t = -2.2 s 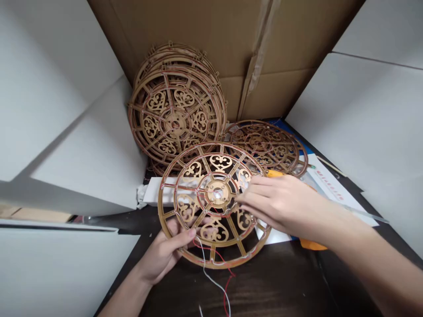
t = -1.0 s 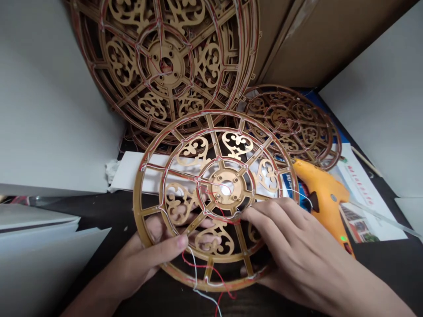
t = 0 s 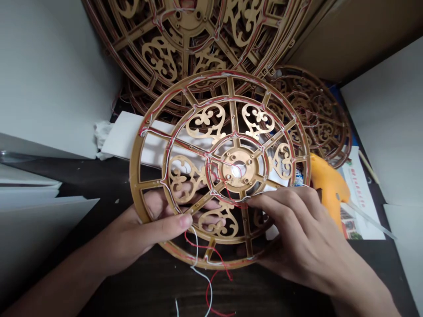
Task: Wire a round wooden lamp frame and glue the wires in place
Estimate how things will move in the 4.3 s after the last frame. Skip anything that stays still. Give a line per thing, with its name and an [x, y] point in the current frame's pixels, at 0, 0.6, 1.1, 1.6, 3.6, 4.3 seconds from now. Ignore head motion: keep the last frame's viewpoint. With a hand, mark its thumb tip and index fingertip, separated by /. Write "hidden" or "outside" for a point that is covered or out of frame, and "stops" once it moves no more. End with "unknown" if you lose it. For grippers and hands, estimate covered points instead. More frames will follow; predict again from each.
round wooden lamp frame with red and white wires: [235, 171] [236, 174] [235, 178] hidden [264, 159] [278, 176]
left hand: [193, 218]/[209, 195] [193, 219]/[208, 188] [186, 217]/[195, 201] unknown
right hand: [250, 233]/[248, 201] [248, 232]/[247, 203] [243, 307]/[259, 217] unknown

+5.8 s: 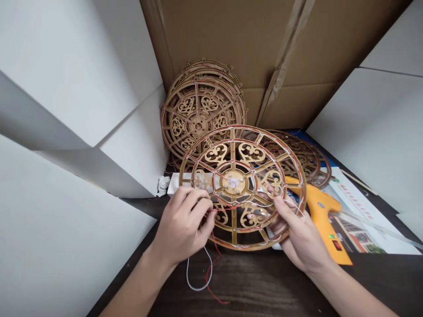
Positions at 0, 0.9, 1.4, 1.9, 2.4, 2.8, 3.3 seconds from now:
round wooden lamp frame with red and white wires: [234, 184] [231, 187] [227, 188] [231, 187] [234, 185] [232, 185] [218, 180]
left hand: [211, 210]/[214, 212] [259, 268]/[263, 248] [264, 263]/[271, 236] [230, 229]/[232, 214] [225, 221]/[232, 207] [228, 265]/[228, 205] [204, 210]/[217, 194]
right hand: [274, 195]/[265, 185] [269, 195]/[259, 187] [258, 208]/[253, 186] [261, 210]/[261, 182] [265, 206]/[264, 180] [264, 201]/[262, 177] [252, 172]/[251, 165]

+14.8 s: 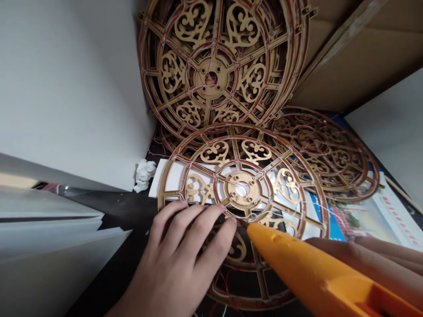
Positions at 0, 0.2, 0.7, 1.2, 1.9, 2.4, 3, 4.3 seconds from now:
round wooden lamp frame with red and white wires: [241, 192] [241, 192] [241, 193] [245, 202] [246, 217] [239, 216] [240, 211] [240, 205]
orange hot glue gun: hidden hidden [372, 229] [373, 233] [357, 233] stops
left hand: [217, 240]/[232, 221] [219, 239]/[234, 222] [189, 258]/[233, 226] [195, 272]/[235, 232] [200, 293]/[242, 242] [202, 290]/[234, 235] [195, 279]/[229, 235] [193, 275]/[231, 233]

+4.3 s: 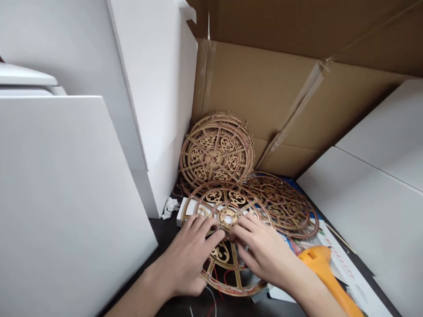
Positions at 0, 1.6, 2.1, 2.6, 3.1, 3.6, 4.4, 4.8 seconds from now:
left hand: [202, 268]/[224, 237] [205, 272]/[225, 239] [208, 267]/[225, 237] [209, 270]/[223, 237] [208, 272]/[220, 235] [220, 244]/[212, 241] [228, 273]/[234, 236] [229, 280]/[236, 240]
right hand: [239, 240]/[235, 243] [236, 232]/[235, 235] [232, 233]/[232, 234] unknown

